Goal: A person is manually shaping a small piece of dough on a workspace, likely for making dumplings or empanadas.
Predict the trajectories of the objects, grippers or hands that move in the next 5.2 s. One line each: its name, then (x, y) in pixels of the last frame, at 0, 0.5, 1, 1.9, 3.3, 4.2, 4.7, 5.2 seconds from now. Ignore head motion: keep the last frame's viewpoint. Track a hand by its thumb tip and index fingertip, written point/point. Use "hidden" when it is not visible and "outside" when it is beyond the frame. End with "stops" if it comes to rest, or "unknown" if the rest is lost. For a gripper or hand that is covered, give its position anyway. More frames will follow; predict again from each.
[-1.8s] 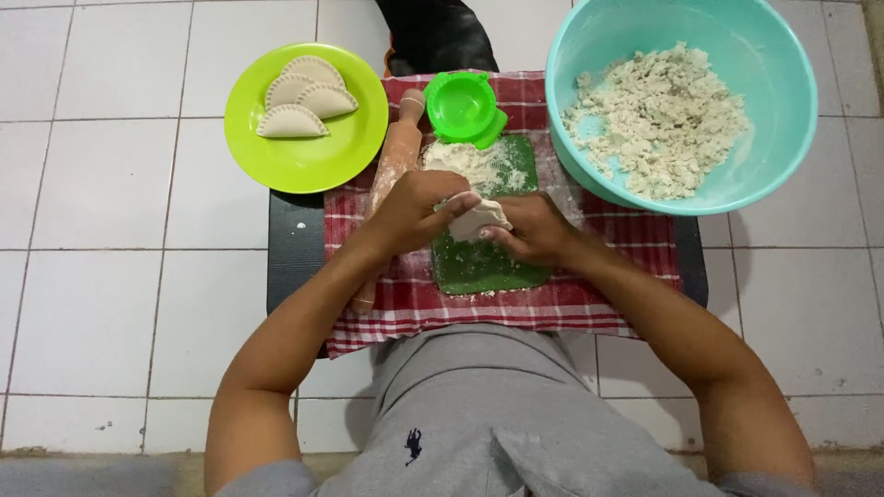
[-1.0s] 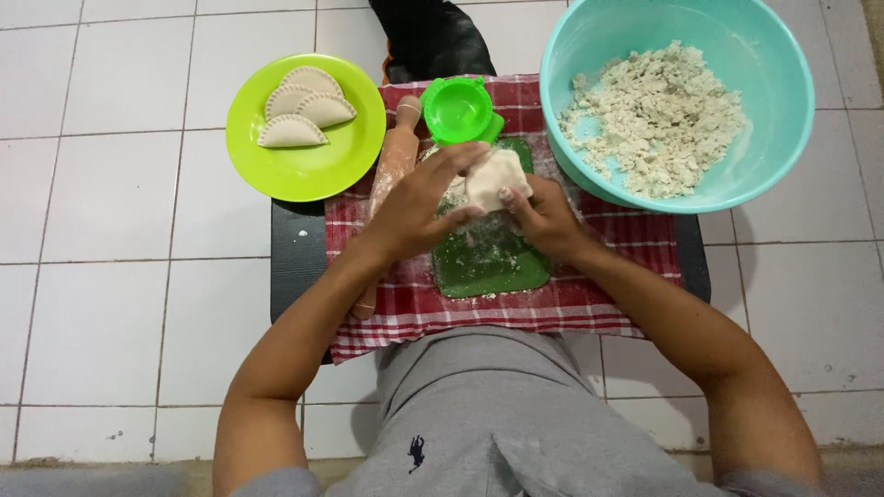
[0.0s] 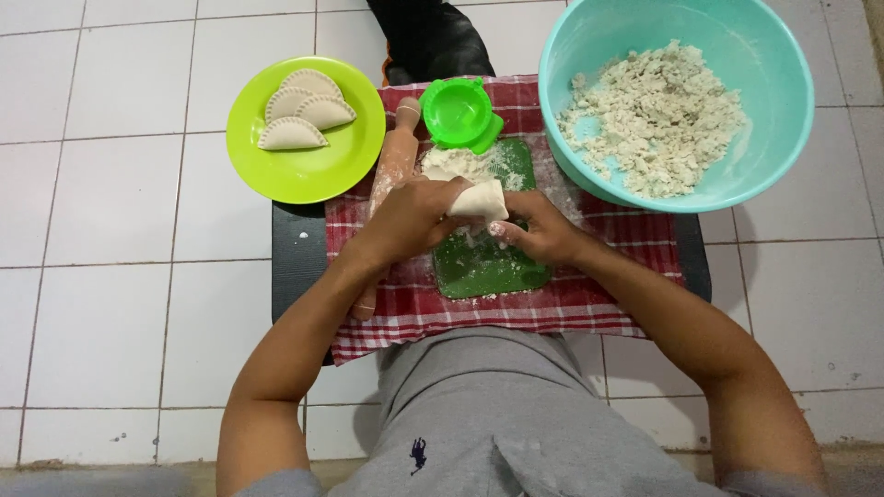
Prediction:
left hand: (470, 218)/(472, 196) (476, 224)/(480, 190) (477, 209)/(478, 175) (483, 237)/(483, 220) (478, 211)/(472, 200) (485, 224)/(466, 206) (486, 216)/(469, 213) (479, 210)/(475, 213)
right hand: (487, 217)/(490, 231) (478, 225)/(488, 235) (488, 211)/(464, 215) (494, 204)/(495, 226) (481, 214)/(487, 216) (476, 219)/(485, 237) (481, 222)/(484, 237) (498, 211)/(478, 223)

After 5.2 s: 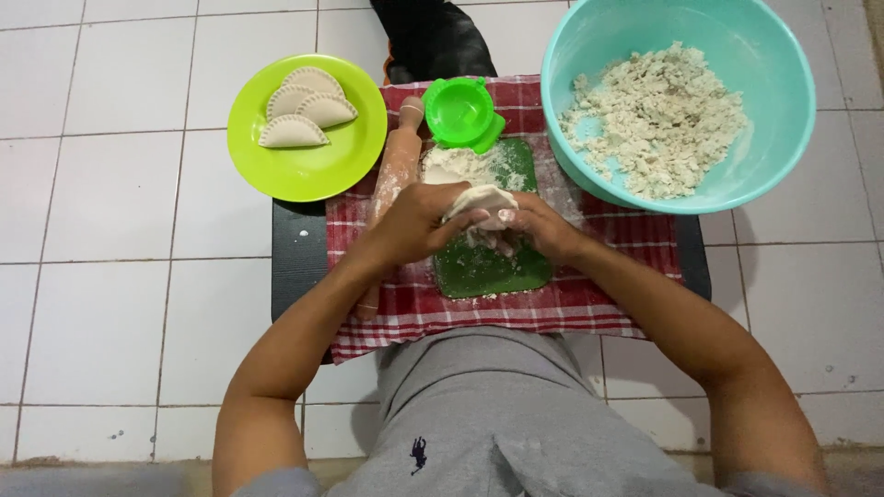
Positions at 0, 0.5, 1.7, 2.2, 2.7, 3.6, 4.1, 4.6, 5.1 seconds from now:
small piece of white dough: (481, 206) (482, 210) (491, 211) (495, 232) (498, 233) (482, 214) (480, 212) (478, 198) (479, 189)
left hand: (482, 210)/(478, 212) (473, 202)/(465, 214) (483, 213)/(475, 203) (488, 229)/(486, 221) (484, 229)/(492, 218) (486, 211)/(478, 190) (483, 209)/(476, 194) (472, 176)/(470, 179) (467, 167)/(468, 167)
right hand: (500, 212)/(480, 223) (495, 201)/(500, 234) (502, 197)/(502, 225) (495, 207)/(495, 221) (500, 198)/(495, 221) (488, 215)/(494, 230) (487, 212)/(490, 220) (493, 197)/(493, 212) (498, 182)/(502, 205)

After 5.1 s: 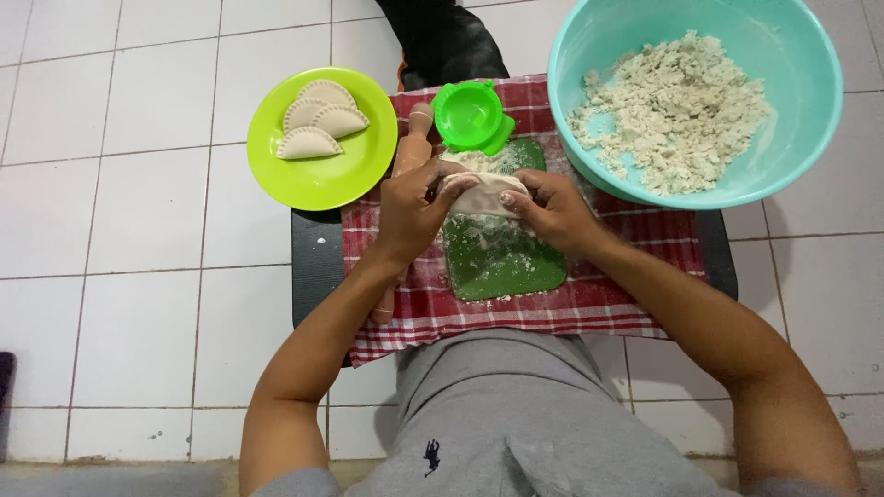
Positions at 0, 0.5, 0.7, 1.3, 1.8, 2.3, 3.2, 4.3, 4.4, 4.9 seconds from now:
small piece of white dough: (485, 193) (484, 190) (484, 189) (484, 186) (483, 184) (482, 182) (479, 179) (477, 172) (477, 172) (484, 170)
left hand: (471, 172)/(472, 172) (458, 164)/(464, 165) (452, 161)/(461, 159) (451, 164)/(459, 159) (449, 161)/(456, 157) (445, 160)/(453, 153) (439, 155)/(448, 151) (433, 145)/(438, 146) (435, 147)/(438, 150) (464, 171)/(464, 138)
right hand: (504, 186)/(510, 208) (508, 181)/(507, 203) (508, 181)/(508, 202) (511, 178)/(510, 203) (512, 177)/(513, 202) (515, 175)/(509, 192) (517, 173)/(511, 189) (518, 169)/(512, 181) (519, 169)/(512, 182) (519, 173)/(504, 180)

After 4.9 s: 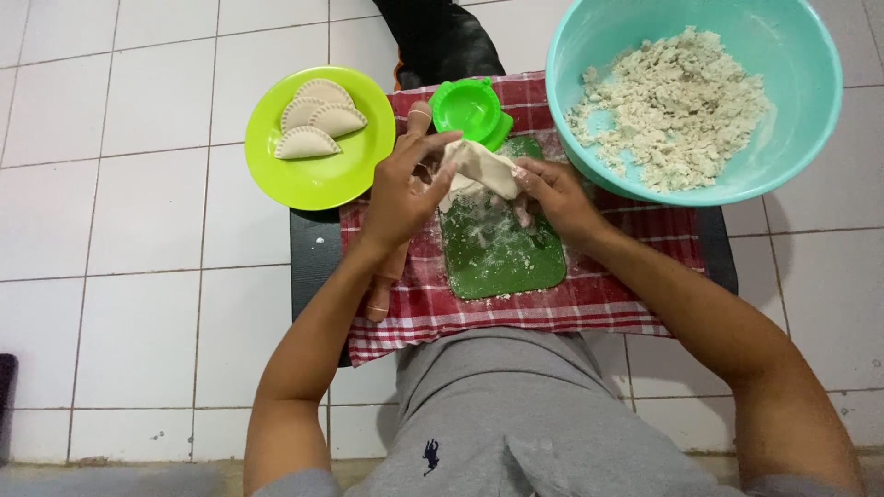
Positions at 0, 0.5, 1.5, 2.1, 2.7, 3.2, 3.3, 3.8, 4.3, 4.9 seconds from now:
small piece of white dough: (482, 167) (480, 169) (487, 186) (485, 184) (482, 194) (485, 186) (487, 186) (488, 203) (487, 209) (487, 211)
left hand: (461, 168)/(462, 135) (490, 191)/(497, 165) (476, 173)/(477, 168) (466, 161)/(476, 170) (475, 180)/(470, 180) (492, 191)/(477, 167) (493, 195)/(480, 168) (491, 208)/(485, 201) (487, 200)/(473, 217) (494, 217)/(480, 214)
right hand: (517, 170)/(502, 177) (504, 196)/(485, 171) (499, 194)/(484, 188) (499, 190)/(486, 182) (493, 209)/(484, 213) (501, 199)/(494, 213) (503, 196)/(494, 209) (511, 188)/(503, 225) (495, 225)/(500, 233) (497, 216)/(506, 239)

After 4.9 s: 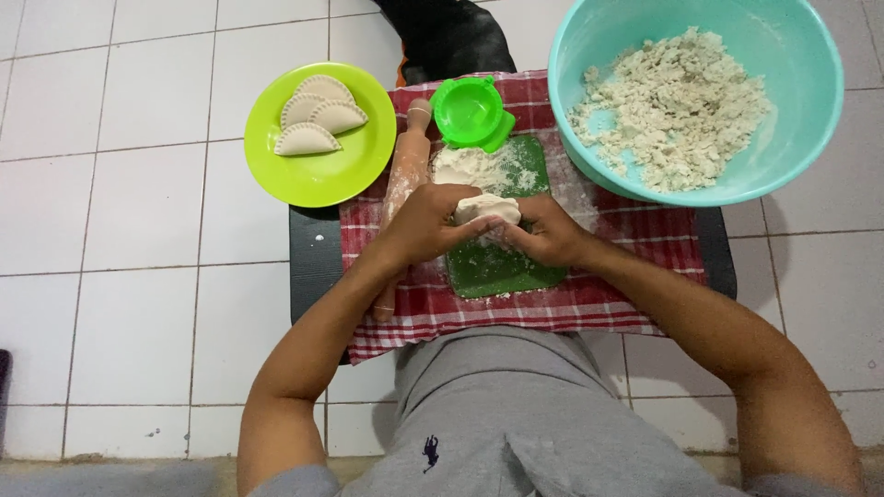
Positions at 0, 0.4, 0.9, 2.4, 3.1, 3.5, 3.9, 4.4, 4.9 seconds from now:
small piece of white dough: (488, 211) (486, 216) (489, 206) (484, 207) (484, 205) (484, 206) (465, 199) (476, 183) (480, 212)
left hand: (494, 217)/(481, 214) (487, 222)/(478, 228) (494, 206)/(486, 194) (498, 211)/(481, 199) (494, 210)/(485, 195) (491, 201)/(485, 192) (485, 193)/(477, 195) (488, 174)/(473, 176) (489, 205)/(474, 204)
right hand: (497, 216)/(506, 239) (492, 223)/(480, 234) (491, 227)/(498, 225) (502, 189)/(507, 215) (499, 206)/(500, 221) (505, 195)/(493, 218) (488, 210)/(486, 162) (579, 280)/(492, 248) (585, 243)/(521, 219)

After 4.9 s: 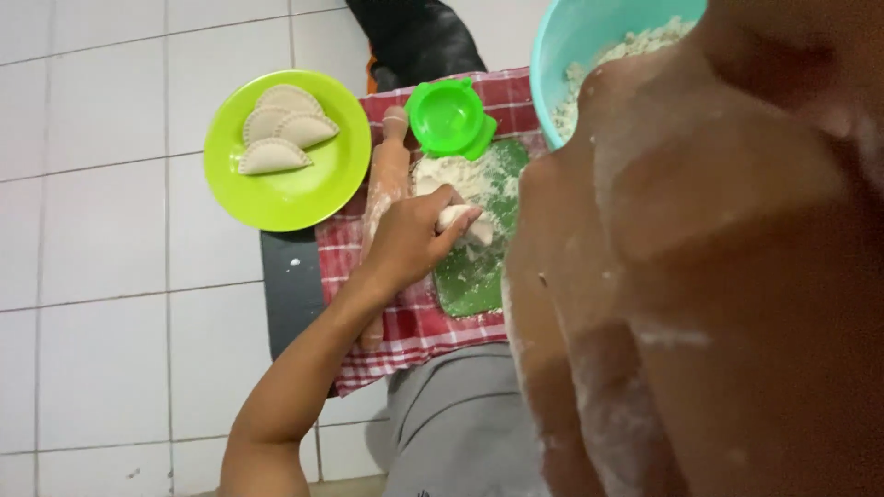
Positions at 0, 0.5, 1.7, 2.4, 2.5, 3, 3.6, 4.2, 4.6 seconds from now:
small piece of white dough: (464, 222) (462, 210) (459, 215) (463, 193) (465, 192) (468, 197) (472, 188) (486, 182) (483, 198)
left hand: (474, 216)/(458, 214) (468, 202)/(455, 202) (454, 234)/(434, 244) (469, 185)/(462, 182) (468, 185)/(459, 177) (469, 185)/(456, 196) (470, 188)/(456, 186) (481, 183)/(464, 193) (474, 208)/(467, 187)
right hand: (585, 278)/(511, 250) (613, 322)/(573, 308) (424, 274)/(400, 242) (469, 205)/(472, 195) (471, 200)/(473, 200) (476, 203)/(479, 194) (479, 202)/(483, 185) (489, 174)/(500, 202) (485, 182)/(496, 206)

